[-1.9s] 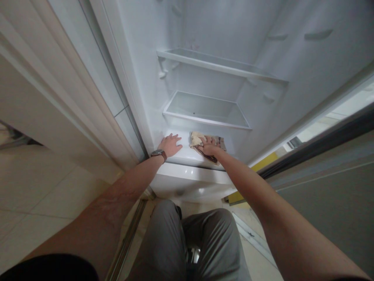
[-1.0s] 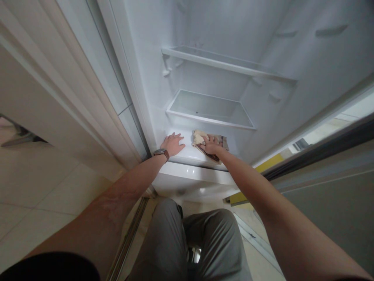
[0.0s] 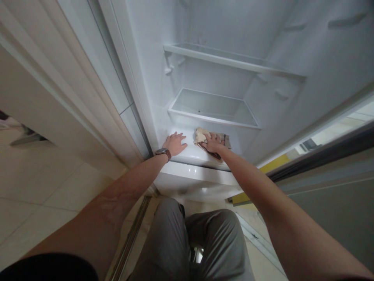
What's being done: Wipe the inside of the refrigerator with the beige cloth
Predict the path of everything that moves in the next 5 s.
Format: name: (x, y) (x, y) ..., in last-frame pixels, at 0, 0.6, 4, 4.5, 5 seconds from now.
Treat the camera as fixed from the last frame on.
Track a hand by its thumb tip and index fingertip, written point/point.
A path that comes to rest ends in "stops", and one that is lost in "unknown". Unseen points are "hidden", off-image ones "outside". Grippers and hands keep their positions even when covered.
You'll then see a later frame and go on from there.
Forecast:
beige patterned cloth: (212, 141) (212, 140) (202, 129) (196, 134) (195, 139)
left hand: (185, 144)/(186, 137) (186, 144)/(186, 137) (184, 144)/(186, 137) (185, 142)/(186, 133) (184, 160)/(191, 149)
right hand: (200, 142)/(204, 134) (200, 141)/(204, 133) (190, 130)/(195, 124) (185, 139)/(188, 131) (183, 146)/(185, 136)

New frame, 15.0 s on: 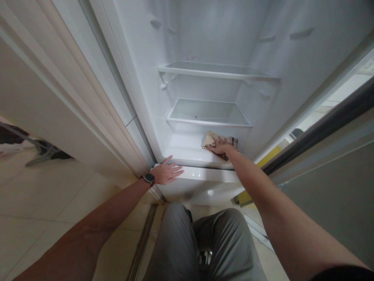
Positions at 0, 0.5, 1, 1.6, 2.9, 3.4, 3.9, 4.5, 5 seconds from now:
beige patterned cloth: hidden hidden hidden hidden hidden hidden (223, 132) (225, 145) (223, 152)

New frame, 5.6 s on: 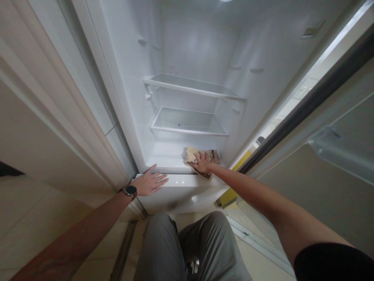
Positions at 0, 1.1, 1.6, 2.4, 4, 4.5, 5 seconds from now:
beige patterned cloth: (201, 158) (199, 152) (198, 150) (196, 145) hidden (192, 141) (187, 149)
right hand: (190, 163)/(193, 155) (187, 156)/(192, 148) (186, 154)/(191, 145) (184, 149)/(190, 141) unknown

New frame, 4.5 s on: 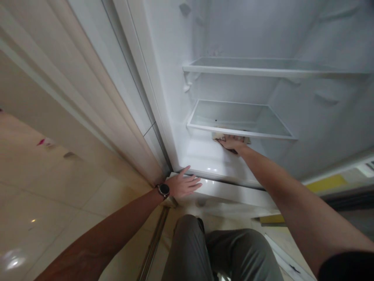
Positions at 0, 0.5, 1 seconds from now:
beige patterned cloth: (231, 140) (225, 150) (216, 157)
right hand: (217, 139)/(224, 134) (212, 156)/(216, 147) (203, 166)/(205, 154)

